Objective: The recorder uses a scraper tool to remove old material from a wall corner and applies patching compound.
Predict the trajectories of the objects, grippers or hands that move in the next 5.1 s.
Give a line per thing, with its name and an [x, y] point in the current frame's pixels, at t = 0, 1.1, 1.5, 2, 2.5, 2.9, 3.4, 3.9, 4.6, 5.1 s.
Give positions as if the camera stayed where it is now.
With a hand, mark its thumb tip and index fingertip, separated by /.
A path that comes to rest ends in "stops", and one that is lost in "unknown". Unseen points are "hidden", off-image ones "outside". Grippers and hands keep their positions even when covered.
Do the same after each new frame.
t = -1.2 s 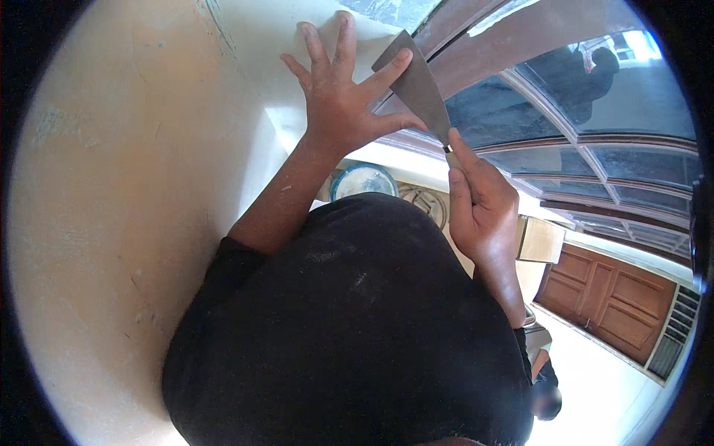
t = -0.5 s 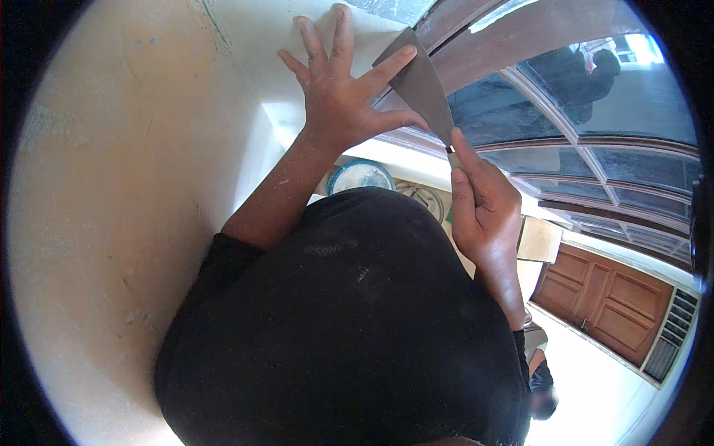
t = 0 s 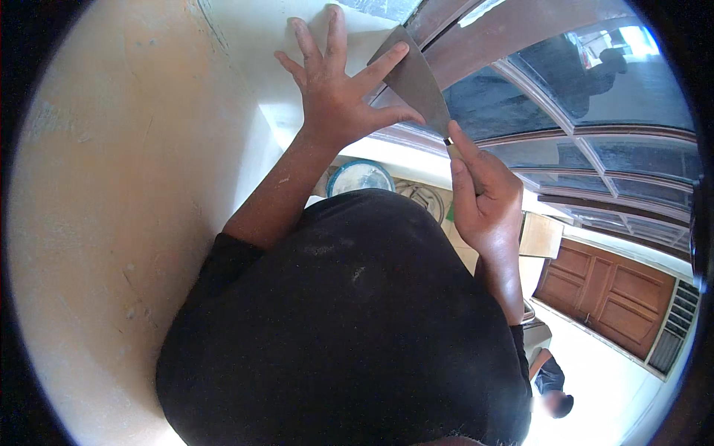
right hand: [460, 162]/[456, 129] [471, 157]/[464, 126] [477, 156]/[470, 124] [476, 153]/[469, 122] [477, 157]/[470, 124] [475, 160]/[465, 128] [482, 157]/[470, 126] [479, 159]/[469, 125] [482, 157]/[471, 125] [478, 151]/[465, 118]

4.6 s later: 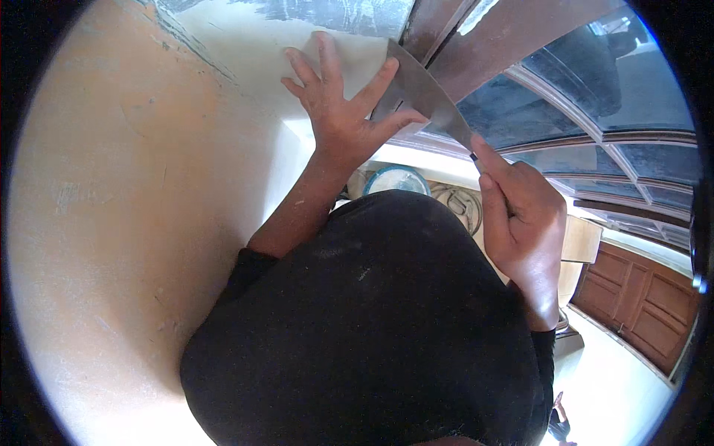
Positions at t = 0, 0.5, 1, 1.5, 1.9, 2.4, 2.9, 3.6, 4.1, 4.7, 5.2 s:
metal scraper with wooden handle: [436, 109] [426, 104] [463, 138] [484, 192] [490, 206] [477, 194] [420, 161] [428, 127] [439, 116] stops
left hand: [415, 122]/[396, 65] [414, 122]/[392, 65] [399, 113]/[371, 70] [452, 154]/[456, 156] [455, 228]/[456, 229] [405, 232]/[388, 210] [387, 219]/[374, 183] [395, 132]/[355, 76] [438, 145]/[409, 70] [439, 143]/[405, 64] [435, 144]/[397, 66]
right hand: [493, 175]/[480, 141] [489, 169]/[472, 134] [503, 190]/[505, 154] [513, 220]/[508, 204] [516, 227]/[514, 212] [497, 221]/[497, 198] [457, 196]/[454, 169] [462, 181]/[461, 149] [476, 177]/[475, 143] [472, 179]/[470, 143] [473, 173]/[473, 142]

